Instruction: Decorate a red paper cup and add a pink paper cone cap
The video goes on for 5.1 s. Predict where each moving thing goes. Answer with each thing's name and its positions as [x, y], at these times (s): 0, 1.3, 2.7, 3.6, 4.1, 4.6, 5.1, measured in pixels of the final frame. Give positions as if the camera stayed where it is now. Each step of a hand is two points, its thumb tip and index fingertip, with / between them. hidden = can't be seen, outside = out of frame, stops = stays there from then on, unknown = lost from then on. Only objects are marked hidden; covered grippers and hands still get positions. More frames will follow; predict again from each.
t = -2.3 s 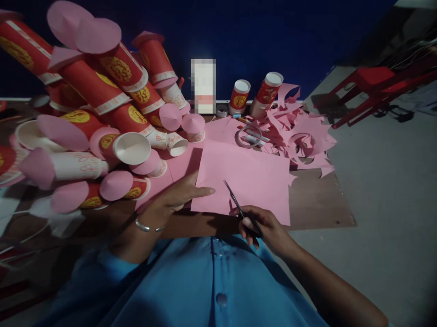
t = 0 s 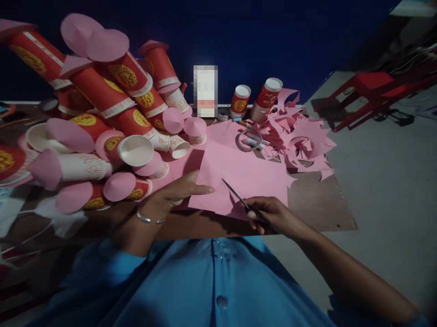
black-handled scissors: [244, 203] [245, 201] [243, 199] [241, 195] [239, 189] [241, 182] [241, 183]
pink paper sheet: [240, 183] [239, 188] [237, 194] [237, 197] [238, 194] [240, 188] [241, 189]
pink paper circle: hidden hidden hidden hidden [205, 194] [208, 179] [207, 180]
left hand: [219, 191]/[223, 176] [218, 192]/[225, 172] [216, 198]/[224, 180] [216, 200]/[227, 185] [212, 195]/[223, 177] [212, 177]/[213, 166] [211, 172]/[206, 167]
right hand: [242, 214]/[237, 212] [246, 214]/[239, 208] [245, 213]/[235, 208] [245, 208]/[237, 204] [243, 199]/[234, 197] [243, 191]/[233, 188] [241, 193]/[234, 189]

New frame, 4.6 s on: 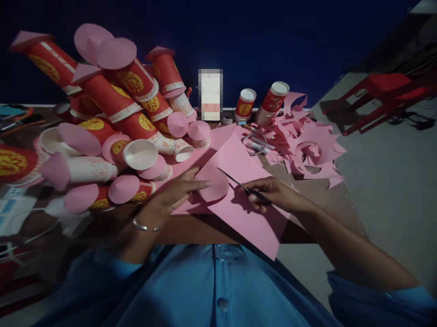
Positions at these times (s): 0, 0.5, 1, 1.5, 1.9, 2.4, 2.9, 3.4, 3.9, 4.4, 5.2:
black-handled scissors: [244, 188] [244, 189] [243, 189] [241, 190] [242, 191] [240, 190] [235, 185] [234, 174] [237, 204] [237, 173] [241, 150]
pink paper sheet: [243, 193] [244, 196] [244, 198] [244, 203] [243, 203] [244, 203] [244, 203] [248, 204] [248, 206] [235, 190] [230, 187]
pink paper circle: [211, 183] [210, 185] [207, 184] [206, 187] [205, 187] [204, 187] [204, 186] [200, 177] [198, 184] [203, 178] [214, 159]
left hand: [216, 183]/[216, 170] [214, 177]/[210, 172] [212, 175]/[206, 171] [213, 178]/[202, 175] [212, 180]/[204, 174] [211, 178]/[204, 177] [210, 176]/[204, 174] [207, 171]/[200, 167] [194, 170]/[188, 167] [204, 169]/[199, 170] [223, 154]/[217, 154]
right hand: [246, 199]/[236, 194] [244, 200]/[237, 195] [244, 199]/[235, 194] [241, 202]/[234, 194] [241, 202]/[233, 196] [239, 203]/[231, 194] [234, 196]/[228, 191] [234, 182]/[230, 179] [247, 209]/[234, 198] [243, 178]/[236, 173] [224, 159]/[234, 151]

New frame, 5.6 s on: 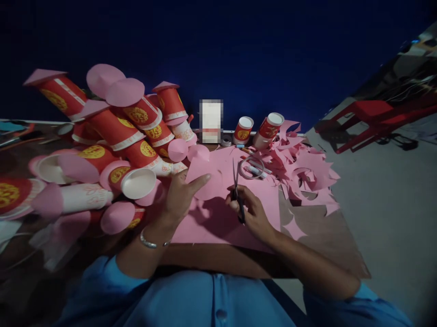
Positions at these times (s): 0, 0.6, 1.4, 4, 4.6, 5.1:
black-handled scissors: [236, 191] [233, 203] stops
pink paper circle: [205, 179] [211, 185] [212, 188] [209, 186] stops
left hand: [213, 175]/[207, 173] [216, 180]/[213, 178] [219, 182]/[216, 181] [213, 179]/[205, 164] [216, 180]/[211, 173] [216, 183]/[213, 175]
right hand: [228, 201]/[227, 192] [227, 214]/[221, 204] [228, 212]/[224, 208] [228, 216]/[225, 215] [227, 216]/[223, 209] [226, 217]/[224, 212]

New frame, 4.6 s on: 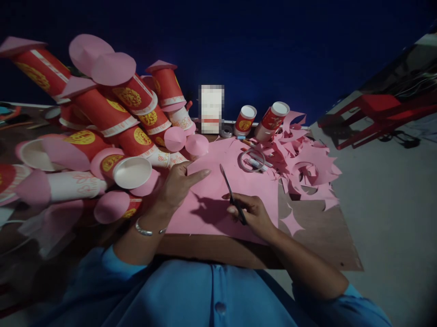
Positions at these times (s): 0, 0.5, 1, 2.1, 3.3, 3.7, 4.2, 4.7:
pink paper circle: [208, 177] [206, 178] [206, 178] [206, 178] [203, 181] [202, 183] stops
left hand: [214, 171]/[210, 165] [214, 174]/[211, 166] [214, 173]/[211, 169] [214, 171]/[210, 171] [211, 177]/[207, 177] [210, 180]/[206, 178] [208, 173]/[200, 177] [208, 177]/[194, 181]
right hand: [225, 209]/[220, 201] [224, 209]/[222, 205] [224, 209]/[224, 208] [223, 210]/[220, 203] [223, 213]/[225, 213] [221, 216]/[223, 214] stops

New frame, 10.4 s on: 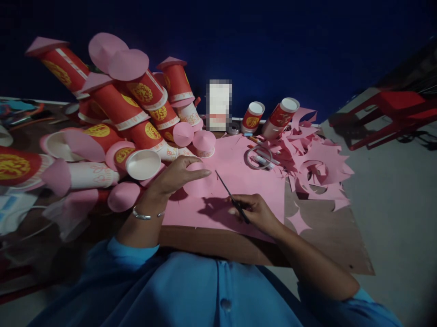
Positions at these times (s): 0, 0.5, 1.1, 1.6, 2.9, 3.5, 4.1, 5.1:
pink paper circle: [201, 179] [201, 178] [201, 181] [201, 182] [200, 186] [201, 186] [203, 188] [208, 186]
left hand: [214, 172]/[201, 172] [213, 171]/[200, 173] [215, 175]/[204, 172] [215, 175]/[202, 175] [217, 182]/[203, 184] [217, 179]/[202, 182] [219, 179]/[208, 187] [222, 174]/[195, 180]

